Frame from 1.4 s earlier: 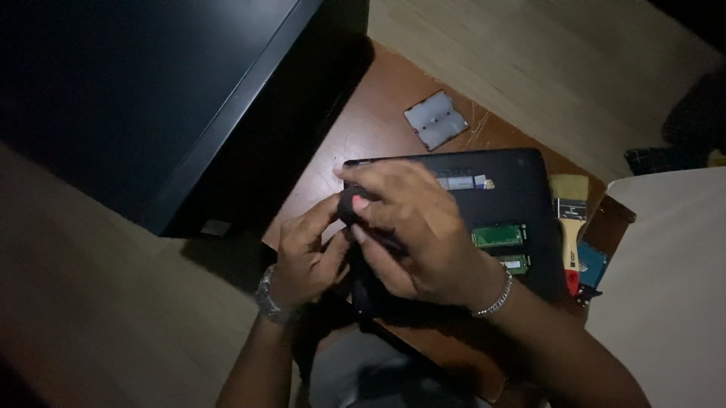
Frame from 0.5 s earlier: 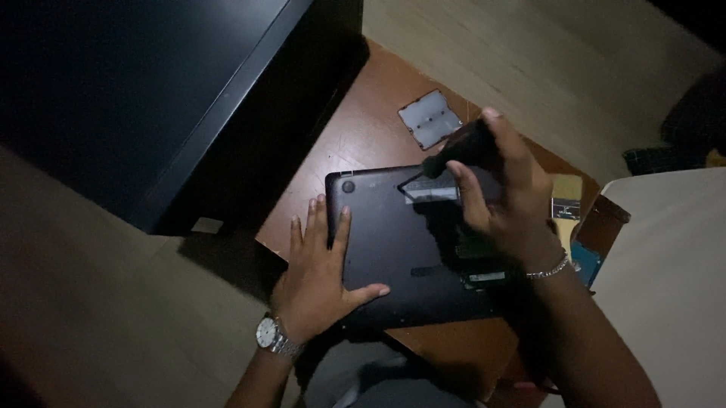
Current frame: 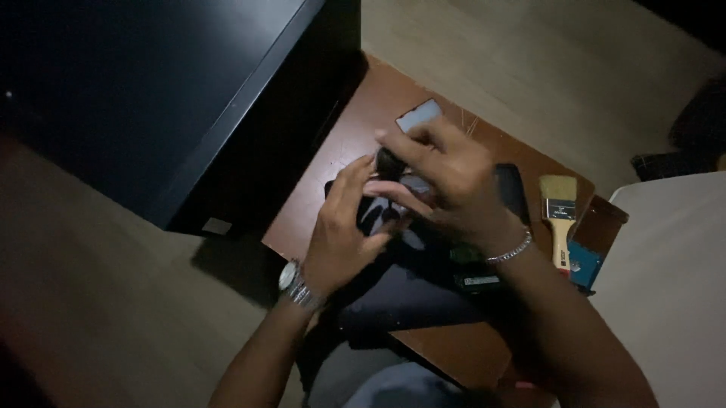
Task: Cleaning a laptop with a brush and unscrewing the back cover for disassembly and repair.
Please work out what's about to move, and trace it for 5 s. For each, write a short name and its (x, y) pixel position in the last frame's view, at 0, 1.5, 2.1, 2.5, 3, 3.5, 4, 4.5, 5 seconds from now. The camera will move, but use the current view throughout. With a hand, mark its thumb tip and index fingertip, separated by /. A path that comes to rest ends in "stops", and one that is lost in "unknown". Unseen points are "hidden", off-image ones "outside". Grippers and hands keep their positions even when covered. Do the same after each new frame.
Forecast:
black-handled screwdriver: (388, 170) (398, 148) (405, 151) (407, 145) (488, 132) (538, 162) (482, 169) (476, 151) (471, 153)
black laptop: (429, 252) (429, 252) (429, 252) (429, 252) (437, 248) (414, 251) stops
left hand: (396, 225)/(372, 166) (404, 171)/(394, 148) (404, 173)/(405, 155) (399, 180)/(396, 136) (451, 269)/(416, 194) (404, 291)/(383, 220) (426, 246)/(412, 190) (466, 164)/(474, 144) (463, 168)/(470, 142)
right hand: (376, 187)/(382, 132) (384, 159)/(385, 109) (386, 158)/(397, 97) (385, 161)/(393, 97) (465, 143)/(504, 78) (515, 168)/(574, 133) (478, 180)/(494, 125) (468, 153)/(472, 112) (460, 158)/(472, 103)

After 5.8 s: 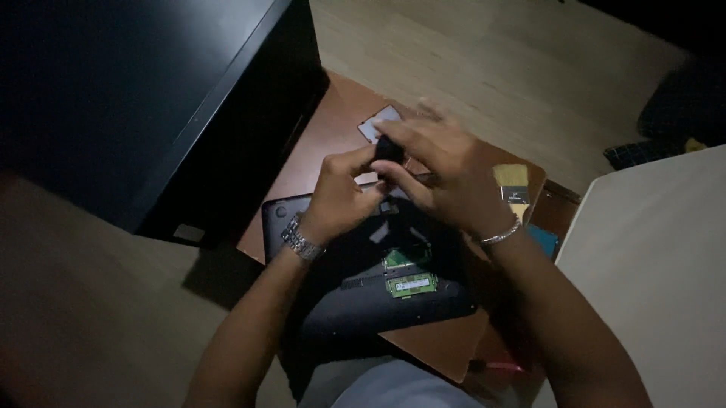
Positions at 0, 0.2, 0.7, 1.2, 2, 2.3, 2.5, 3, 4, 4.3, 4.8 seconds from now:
black-handled screwdriver: (388, 156) (384, 166) (382, 171) (497, 140) (472, 134) (473, 130) (477, 140) (481, 135) (483, 126) stops
left hand: (395, 172)/(398, 158) (389, 181)/(394, 169) (389, 202)/(399, 178) (409, 276)/(397, 195) (469, 161)/(464, 136) (463, 161)/(469, 132) (464, 165)/(466, 143) (465, 165)/(472, 139) (466, 194)/(466, 131) (464, 217)/(447, 145) (459, 220)/(431, 163)
right hand: (375, 168)/(376, 122) (373, 177)/(370, 138) (384, 189)/(371, 139) (493, 143)/(524, 94) (458, 142)/(489, 96) (463, 134)/(485, 88) (451, 143)/(482, 96) (461, 137)/(484, 95) (468, 134)/(491, 78) (461, 136)/(491, 85) (473, 124)/(490, 80)

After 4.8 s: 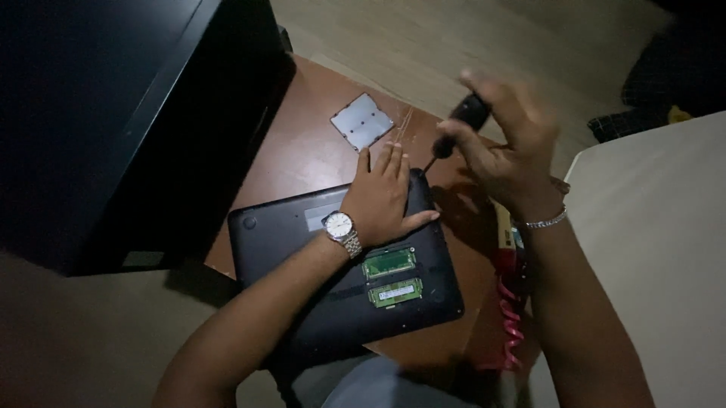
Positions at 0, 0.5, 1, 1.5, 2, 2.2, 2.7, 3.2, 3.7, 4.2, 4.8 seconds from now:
black-handled screwdriver: (458, 127) (450, 117) (450, 120) (451, 123) (458, 133) (456, 131) (471, 135) (525, 215) (489, 210) (475, 216) (467, 212)
left hand: (439, 218)/(408, 156) (442, 220)/(409, 157) (443, 222)/(410, 161) (444, 222)/(410, 161) (444, 224)/(416, 164) (444, 224)/(416, 165) (444, 225)/(410, 166) (440, 258)/(433, 167) (456, 246)/(457, 190) (481, 241)/(480, 201) (465, 228)/(475, 177)
right hand: (449, 123)/(466, 73) (444, 117)/(463, 63) (454, 111)/(469, 63) (438, 117)/(459, 72) (436, 125)/(463, 80) (435, 130)/(471, 86) (449, 140)/(496, 87) (508, 214)/(576, 181) (489, 215)/(501, 187) (467, 235)/(497, 187) (469, 232)/(492, 172)

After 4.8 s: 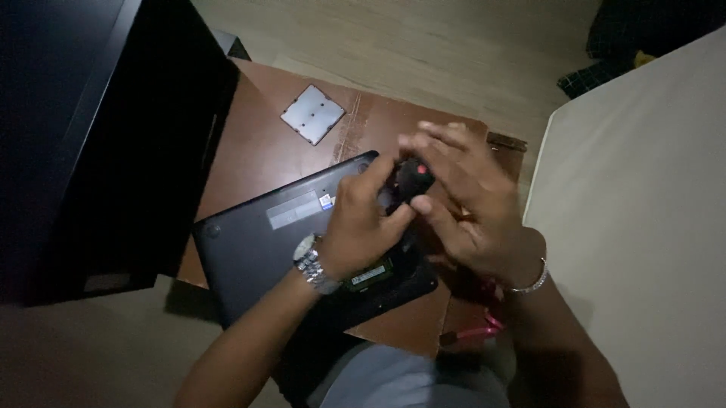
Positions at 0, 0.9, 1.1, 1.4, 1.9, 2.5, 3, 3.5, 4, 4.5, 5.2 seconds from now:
black-handled screwdriver: (410, 181) (410, 176) (411, 174) (417, 173) (427, 175) (441, 193) (434, 176) (324, 157) (329, 160) (310, 159) (312, 163)
black laptop: (314, 261) (314, 261) (314, 261) (314, 261) (314, 261) (314, 261) (321, 262) (317, 261) (308, 262) (313, 264) (304, 285)
left hand: (416, 199)/(415, 146) (431, 183)/(426, 131) (419, 174)/(432, 136) (438, 186)/(457, 149) (455, 197)/(443, 140) (436, 210)/(421, 133) (274, 271)/(218, 232) (277, 272)/(218, 233) (272, 274)/(214, 235) (283, 284)/(220, 252) (331, 188)/(309, 142)
right hand: (409, 201)/(420, 138) (397, 286)/(406, 244) (398, 283)/(405, 244) (435, 234)/(427, 191) (440, 202)/(432, 186) (427, 204)/(437, 193) (400, 185)/(465, 139) (323, 164)/(321, 116) (329, 169)/(333, 113) (322, 148)/(308, 107) (307, 166)/(299, 118)

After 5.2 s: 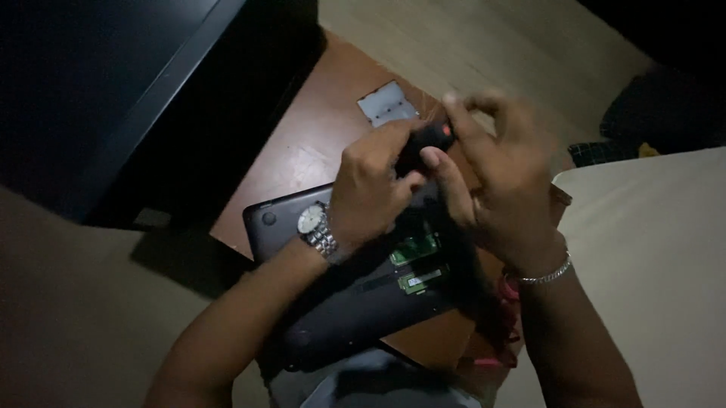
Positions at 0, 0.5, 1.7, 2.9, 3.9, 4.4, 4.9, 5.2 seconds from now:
black-handled screwdriver: (425, 147) (420, 146) (322, 189) (308, 200) (314, 195) (536, 230) (556, 274) (531, 273)
black laptop: (361, 270) (361, 270) (349, 258) (337, 271) (337, 271) (363, 258) (377, 258) (377, 258)
left hand: (418, 178)/(425, 128) (411, 174)/(423, 141) (315, 259)/(285, 205) (323, 220)/(307, 186) (311, 225)/(314, 196) (323, 249)/(306, 207) (327, 247)/(311, 203) (329, 249)/(313, 207)
right hand: (432, 149)/(449, 101) (418, 157)/(426, 109) (323, 208)/(329, 157) (293, 221)/(289, 159) (285, 224)/(299, 164) (520, 241)/(573, 249) (545, 278)/(569, 296) (509, 279)/(529, 272)

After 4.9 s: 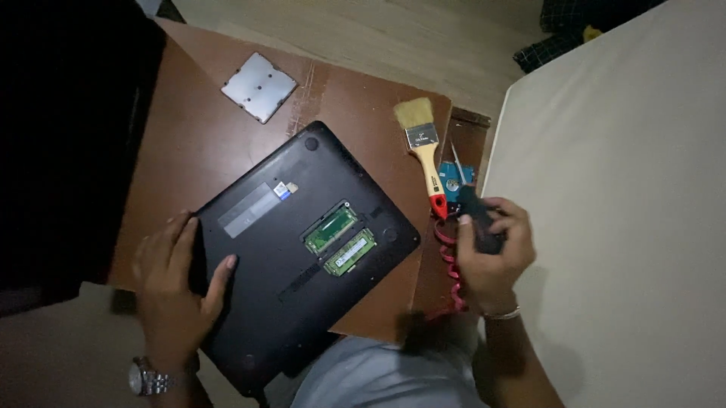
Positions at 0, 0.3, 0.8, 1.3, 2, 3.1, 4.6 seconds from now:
black-handled screwdriver: (474, 209) (453, 214) (448, 215) (439, 207) (441, 205) (437, 218) (414, 208)
red coiled SATA cable: (453, 272) (453, 272) (453, 272) (489, 286) (532, 302) (460, 250) outside
left hand: (231, 259)/(194, 219) (233, 260)/(195, 224) (333, 290)/(312, 248) (453, 277)/(470, 237) (455, 257)/(459, 233) (473, 290)/(461, 244) outside
right hand: (466, 216)/(490, 228) (432, 228)/(448, 215) (451, 270)/(437, 224) (448, 260)/(461, 222) (524, 287)/(514, 263) (462, 235)/(454, 215) (371, 253)/(363, 226)

